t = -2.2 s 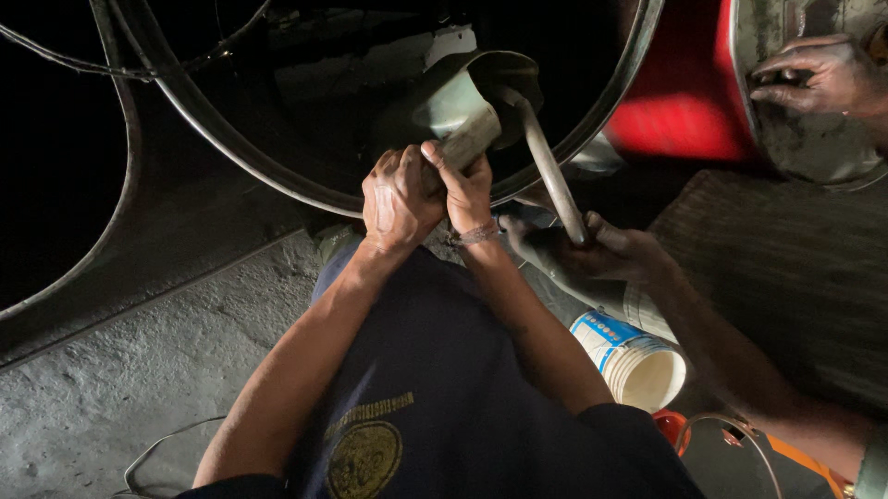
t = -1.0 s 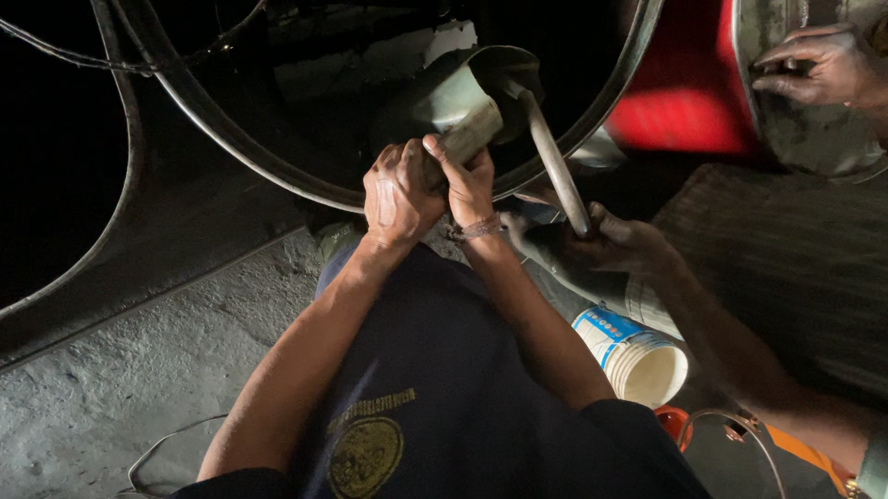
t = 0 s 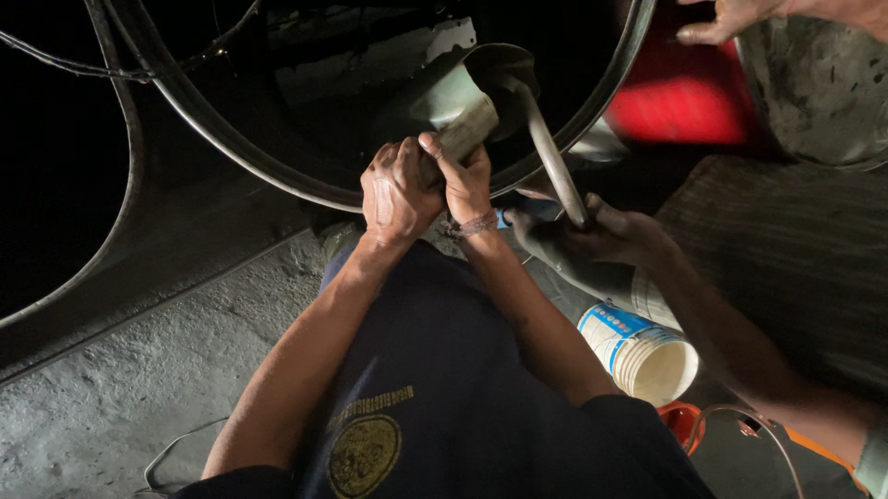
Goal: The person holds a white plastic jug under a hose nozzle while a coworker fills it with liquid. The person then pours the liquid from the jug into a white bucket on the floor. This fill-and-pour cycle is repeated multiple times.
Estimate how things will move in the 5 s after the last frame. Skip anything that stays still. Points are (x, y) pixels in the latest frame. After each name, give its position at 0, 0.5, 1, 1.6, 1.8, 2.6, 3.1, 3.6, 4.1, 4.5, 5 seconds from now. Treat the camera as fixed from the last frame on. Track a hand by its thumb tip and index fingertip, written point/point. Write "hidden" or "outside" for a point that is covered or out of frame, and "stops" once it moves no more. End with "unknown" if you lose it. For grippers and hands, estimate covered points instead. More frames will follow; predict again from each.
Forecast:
white plastic jug: (465, 97) (466, 96) (467, 98) (474, 108) (475, 111) (473, 118) (488, 123) (484, 124) (487, 132) (484, 128) (481, 125)
left hand: (441, 171)/(419, 155) (440, 167)/(422, 155) (440, 167)/(421, 156) (434, 169)/(425, 156) (432, 172)/(427, 149) (414, 174)/(419, 141) (426, 174)/(422, 144) stops
right hand: (430, 142)/(438, 129) (431, 142)/(440, 126) (431, 143)/(441, 130) (431, 146)/(436, 135) (428, 148)/(440, 137) (411, 153)/(434, 138) (413, 150)/(440, 139) (411, 156)/(436, 140) (407, 155)/(433, 143) (410, 157)/(433, 140) (415, 152)/(432, 137)

